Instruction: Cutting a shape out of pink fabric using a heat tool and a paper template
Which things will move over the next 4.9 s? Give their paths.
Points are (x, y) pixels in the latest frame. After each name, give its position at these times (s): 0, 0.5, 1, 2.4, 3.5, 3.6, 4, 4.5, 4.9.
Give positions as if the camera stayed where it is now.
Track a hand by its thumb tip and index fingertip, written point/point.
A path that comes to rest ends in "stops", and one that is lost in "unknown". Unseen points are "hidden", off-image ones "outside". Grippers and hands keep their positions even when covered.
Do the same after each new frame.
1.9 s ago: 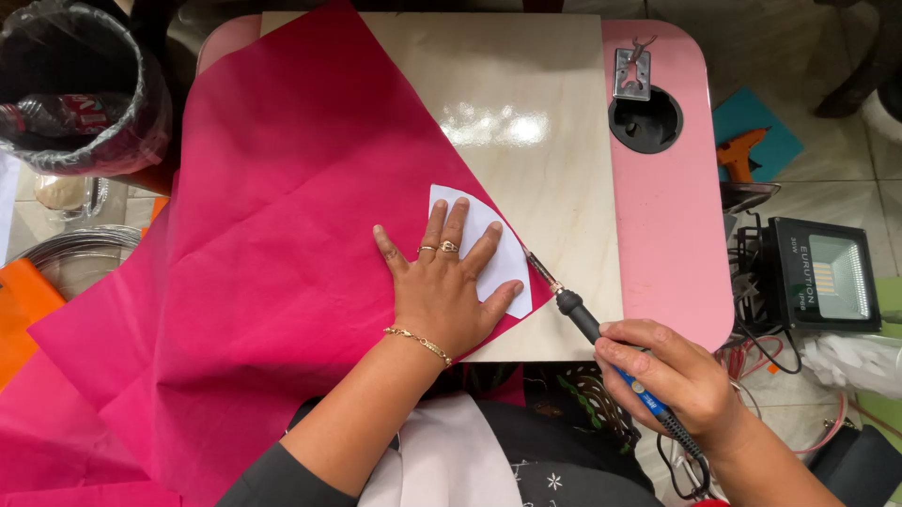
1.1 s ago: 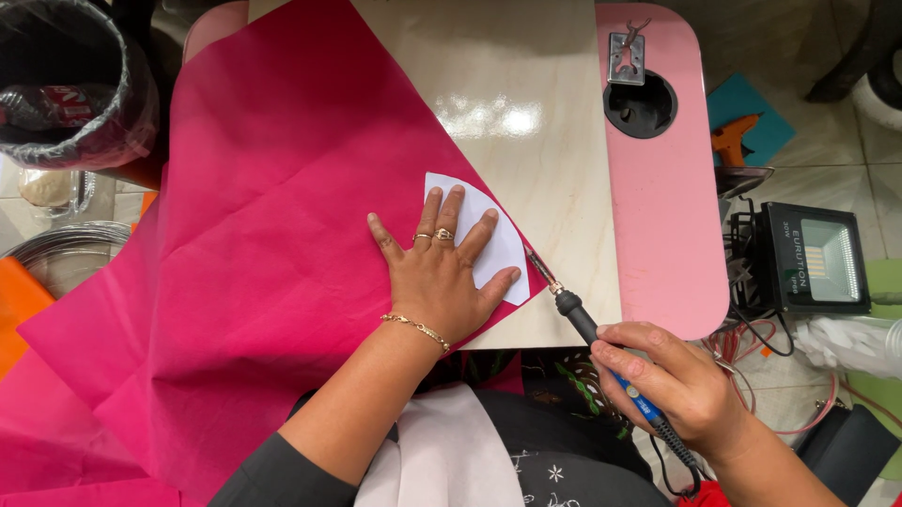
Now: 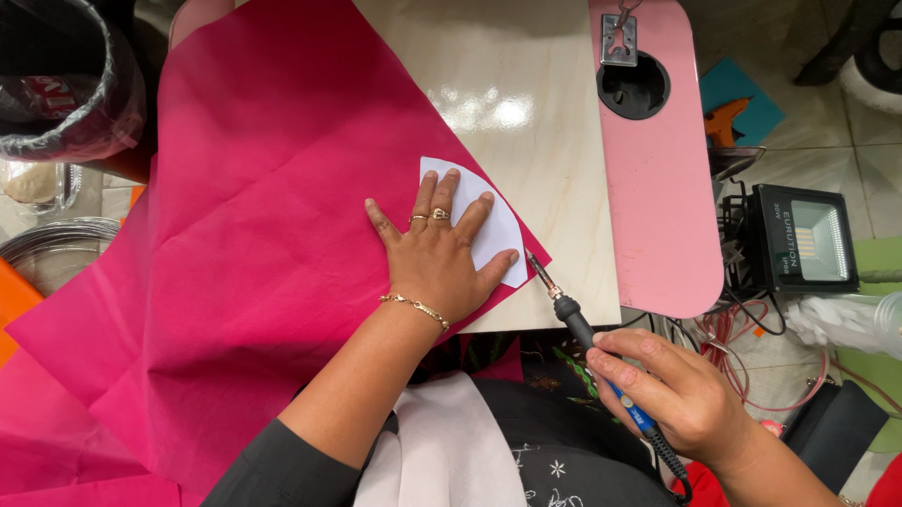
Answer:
blue and black soldering iron: (588, 339) (588, 353) (588, 360) (588, 387) (586, 196) (584, 192) (576, 182) (605, 228) (600, 215)
right hand: (598, 369)/(598, 354) (600, 380)/(599, 369) (600, 393)/(597, 378) (602, 420)/(597, 405) (538, 238)/(572, 203) (535, 244)/(569, 203) (533, 240)/(561, 196) (592, 252)/(604, 236) (603, 229)/(612, 221)

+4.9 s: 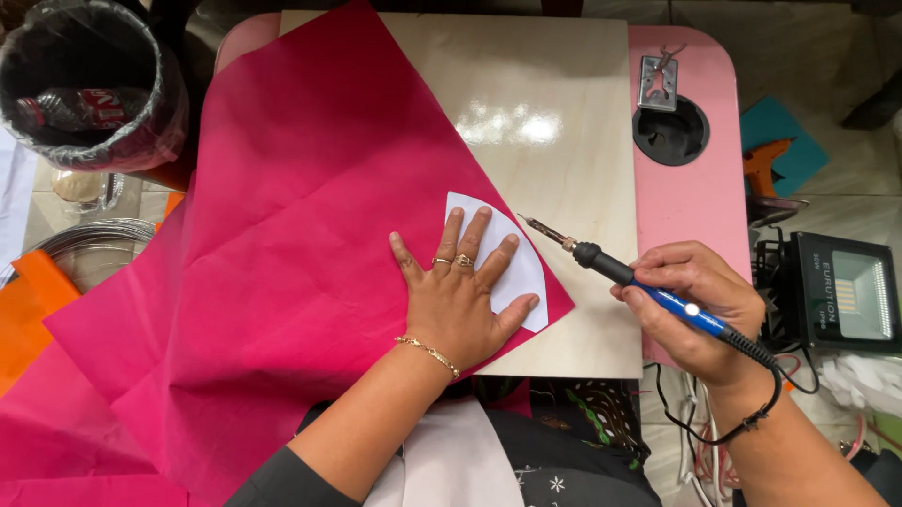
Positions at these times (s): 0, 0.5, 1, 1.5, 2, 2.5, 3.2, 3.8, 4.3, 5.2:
blue and black soldering iron: (626, 276) (611, 246) (607, 247) (616, 260) (620, 276) (619, 282) (621, 304) (623, 322) (626, 339) (625, 360)
left hand: (534, 299)/(515, 237) (534, 298)/(513, 236) (535, 298)/(514, 235) (535, 297)/(514, 234) (534, 298)/(505, 222) (535, 296)/(506, 219) (537, 296)/(506, 219) (536, 296)/(519, 238) (535, 297)/(522, 242) (535, 297)/(521, 245)
right hand: (628, 291)/(638, 284) (614, 263)/(617, 249) (607, 266)/(611, 249) (617, 278)/(622, 264) (619, 294)/(627, 283) (616, 299)/(626, 287) (617, 321)/(626, 310) (620, 339)/(629, 328) (623, 355)/(631, 347) (621, 378)/(630, 368)

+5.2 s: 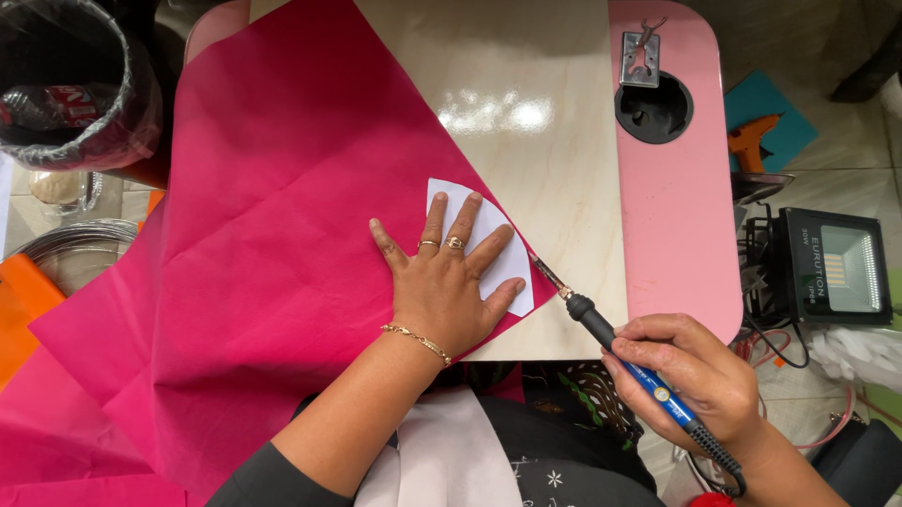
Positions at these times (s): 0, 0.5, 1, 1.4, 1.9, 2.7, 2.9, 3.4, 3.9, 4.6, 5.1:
blue and black soldering iron: (610, 339) (607, 341) (600, 355) (597, 365) (599, 370) (589, 361) (589, 358) (586, 368) (584, 383) (586, 403) (586, 416)
right hand: (607, 358)/(615, 348) (605, 361)/(611, 348) (599, 375)/(606, 365) (596, 388)/(601, 373) (595, 396)/(604, 383) (586, 382)/(596, 373) (587, 378)/(596, 368) (583, 389)/(593, 382) (581, 406)/(591, 397) (580, 425)/(590, 417) (581, 440)/(591, 432)

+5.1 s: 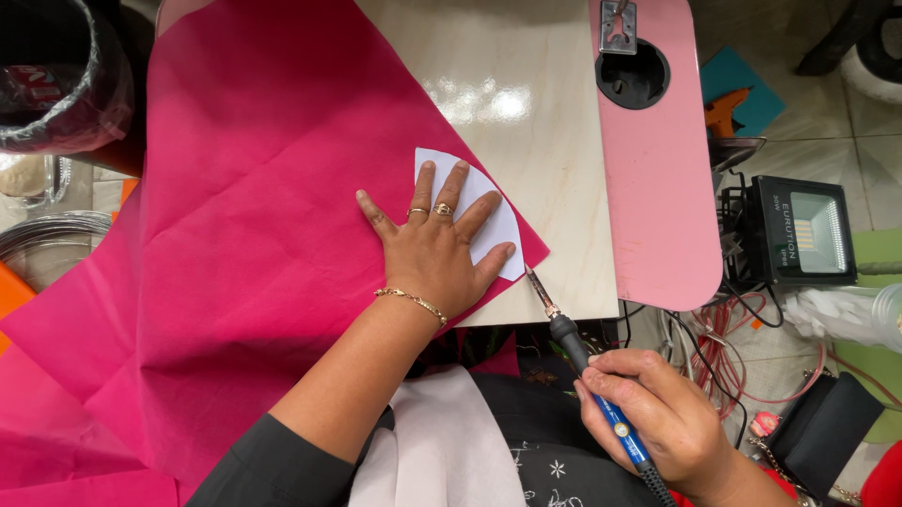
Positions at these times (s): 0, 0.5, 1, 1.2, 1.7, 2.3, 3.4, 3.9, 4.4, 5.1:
blue and black soldering iron: (582, 363) (599, 380) (597, 190) (581, 188) (578, 171) (653, 128) (543, 135) (536, 132) (545, 136) (562, 144)
left hand: (511, 244)/(494, 198) (511, 245)/(492, 198) (514, 244)/(496, 193) (514, 244)/(496, 193) (513, 246)/(497, 196) (512, 248)/(472, 181) (512, 235)/(453, 164) stops
right hand: (578, 387)/(588, 378) (595, 406)/(608, 398) (540, 244)/(581, 201) (528, 244)/(568, 196) (534, 229)/(565, 182) (651, 141)/(650, 114) (543, 144)/(548, 139) (534, 143)/(539, 135) (545, 147)/(550, 138) (562, 155)/(565, 145)

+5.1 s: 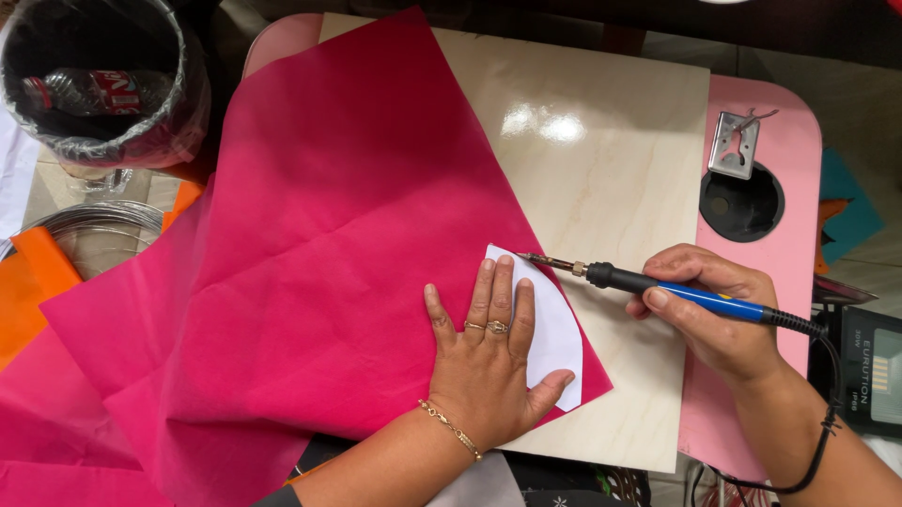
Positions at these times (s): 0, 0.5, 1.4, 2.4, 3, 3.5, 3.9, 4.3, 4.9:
blue and black soldering iron: (653, 286) (664, 296) (679, 334) (681, 374) (688, 402) (686, 418) (684, 421) (680, 429) (678, 458)
left hand: (573, 374)/(526, 279) (572, 374)/(527, 278) (574, 373)/(537, 278) (574, 375)/(543, 280) (574, 375)/(548, 283) (572, 378)/(561, 308) stops
right hand: (650, 298)/(655, 288) (664, 310)/(672, 302) (671, 346)/(679, 343) (668, 384)/(681, 369) (672, 408)/(688, 394) (673, 422)/(689, 408) (668, 424)/(685, 412) (666, 435)/(683, 421) (664, 462)/(683, 453)

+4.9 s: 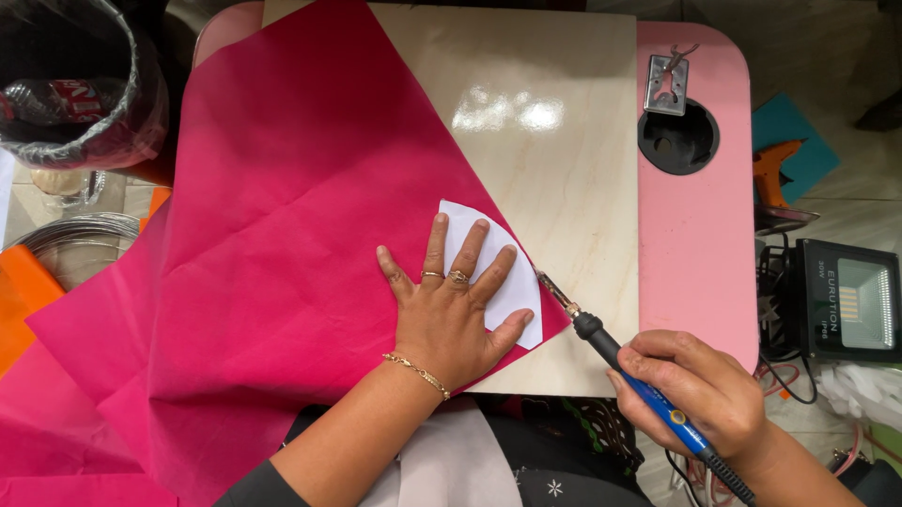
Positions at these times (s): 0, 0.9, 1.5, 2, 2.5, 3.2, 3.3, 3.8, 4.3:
blue and black soldering iron: (617, 358) (619, 397) (679, 370) (731, 140) (675, 142) stops
small triangular pink fabric scrap: hidden hidden hidden hidden hidden (547, 319) (548, 318) (558, 306) (566, 203)
right hand: (613, 371)/(627, 358) (616, 408)/(628, 396) (698, 389)/(695, 416) (753, 151)/(717, 153) (703, 155)/(665, 145) (554, 319)/(565, 323) (555, 318)/(569, 321) (561, 298)/(576, 305) (605, 207)/(599, 212)

